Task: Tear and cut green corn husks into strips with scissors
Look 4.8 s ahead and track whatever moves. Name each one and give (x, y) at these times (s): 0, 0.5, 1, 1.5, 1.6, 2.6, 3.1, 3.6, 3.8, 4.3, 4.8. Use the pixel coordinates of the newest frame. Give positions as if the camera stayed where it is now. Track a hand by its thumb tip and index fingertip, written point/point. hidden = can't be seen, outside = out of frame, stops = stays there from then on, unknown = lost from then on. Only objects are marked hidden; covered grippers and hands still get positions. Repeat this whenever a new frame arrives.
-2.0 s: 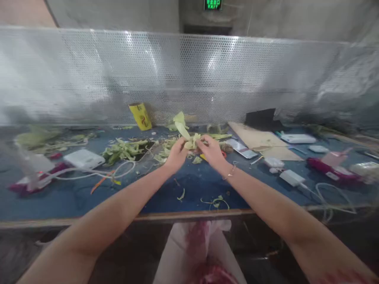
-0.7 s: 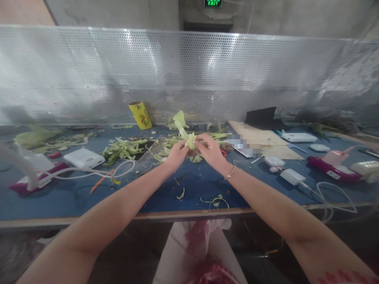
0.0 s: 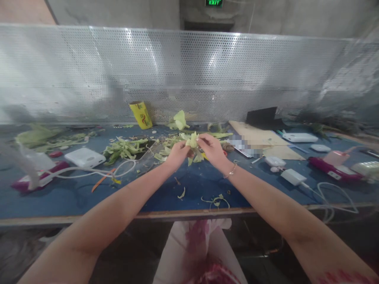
pale green corn husk piece: (192, 142) (192, 139) (191, 138) (196, 136) (196, 136) (192, 136) (186, 134) (192, 139) stops
left hand: (192, 148)/(192, 149) (196, 146)/(194, 139) (187, 135)/(182, 138) (193, 143)/(191, 139) (192, 143)/(192, 140) (193, 142)/(189, 141) (186, 137)/(182, 137) (191, 140)/(186, 140) (191, 141)/(187, 142) (193, 144)/(191, 144) (191, 142)/(189, 143)
right hand: (196, 139)/(196, 141) (199, 136)/(198, 139) (198, 139)/(199, 142) (201, 135)/(202, 139) (201, 136)/(203, 140) (196, 140)/(199, 140) (190, 148)/(191, 146) (199, 140)/(199, 138) stops

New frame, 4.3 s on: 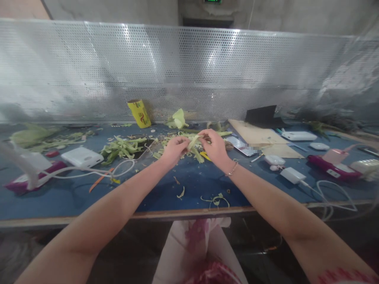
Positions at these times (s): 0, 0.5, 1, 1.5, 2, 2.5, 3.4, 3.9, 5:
right hand: (201, 138)/(198, 137) (199, 141)/(198, 141) (198, 142)/(197, 145) (199, 141)/(197, 142) (196, 144)/(194, 147) (197, 144)/(195, 141) (200, 136)/(197, 128) (193, 145)/(189, 144) (194, 140)/(194, 139)

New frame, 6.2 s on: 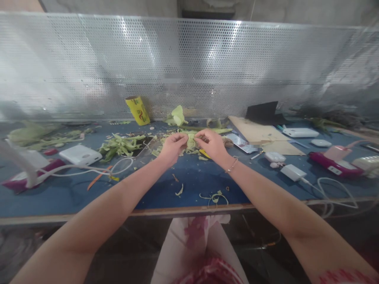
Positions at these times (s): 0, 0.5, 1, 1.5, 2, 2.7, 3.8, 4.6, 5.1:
left hand: (191, 138)/(188, 139) (192, 141)/(190, 142) (193, 141)/(192, 141) (190, 139)/(188, 140) (188, 141)/(187, 141) (192, 147)/(187, 140) (192, 147)/(187, 144) (195, 143)/(191, 146) (193, 142)/(189, 145)

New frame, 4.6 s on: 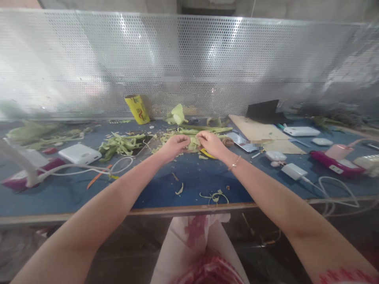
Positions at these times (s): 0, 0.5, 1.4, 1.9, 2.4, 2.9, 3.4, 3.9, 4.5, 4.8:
right hand: (197, 138)/(196, 141) (199, 137)/(198, 140) (202, 133)/(199, 135) (206, 129)/(204, 133) (206, 129)/(204, 133) (205, 129)/(203, 134) (204, 130)/(202, 133) (203, 132)/(200, 136) stops

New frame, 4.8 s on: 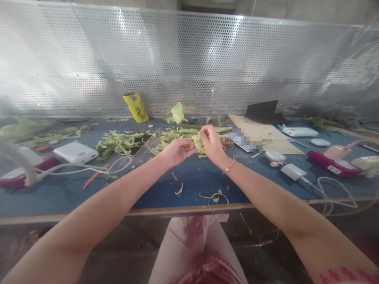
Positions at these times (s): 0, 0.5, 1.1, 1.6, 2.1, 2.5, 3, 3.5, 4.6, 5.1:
right hand: (200, 131)/(201, 134) (197, 136)/(198, 139) (199, 132)/(201, 135) (202, 131)/(203, 134) (198, 136)/(201, 140) (197, 134)/(200, 137) (202, 128)/(205, 131) (196, 130)/(200, 135) (193, 132)/(198, 138) (193, 138)/(197, 138)

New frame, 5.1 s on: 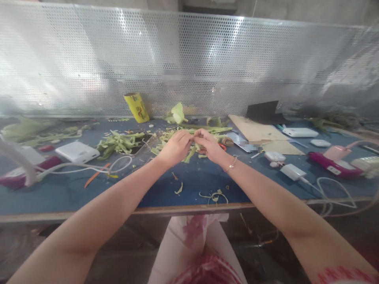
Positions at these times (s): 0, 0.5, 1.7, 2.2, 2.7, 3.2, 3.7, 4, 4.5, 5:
pale green corn husk piece: (193, 147) (195, 145) (191, 143) (192, 142) (192, 140) (190, 140) (192, 139) (195, 137) (190, 138) (186, 139)
left hand: (191, 141)/(193, 145) (191, 143)/(194, 146) (188, 137)/(188, 144) (186, 134)/(186, 142) (186, 132)/(187, 137) (183, 131)/(183, 139) (187, 131)/(186, 136) (189, 134)/(189, 138) (183, 131)/(183, 137) (180, 129)/(180, 135)
right hand: (193, 138)/(197, 138) (198, 139)/(199, 137) (196, 134)/(194, 138) (196, 134)/(195, 137) (196, 132)/(195, 135) (195, 134)/(192, 135) (198, 130)/(197, 132) (202, 127)/(201, 128) (194, 132)/(195, 132) (187, 138)/(189, 133)

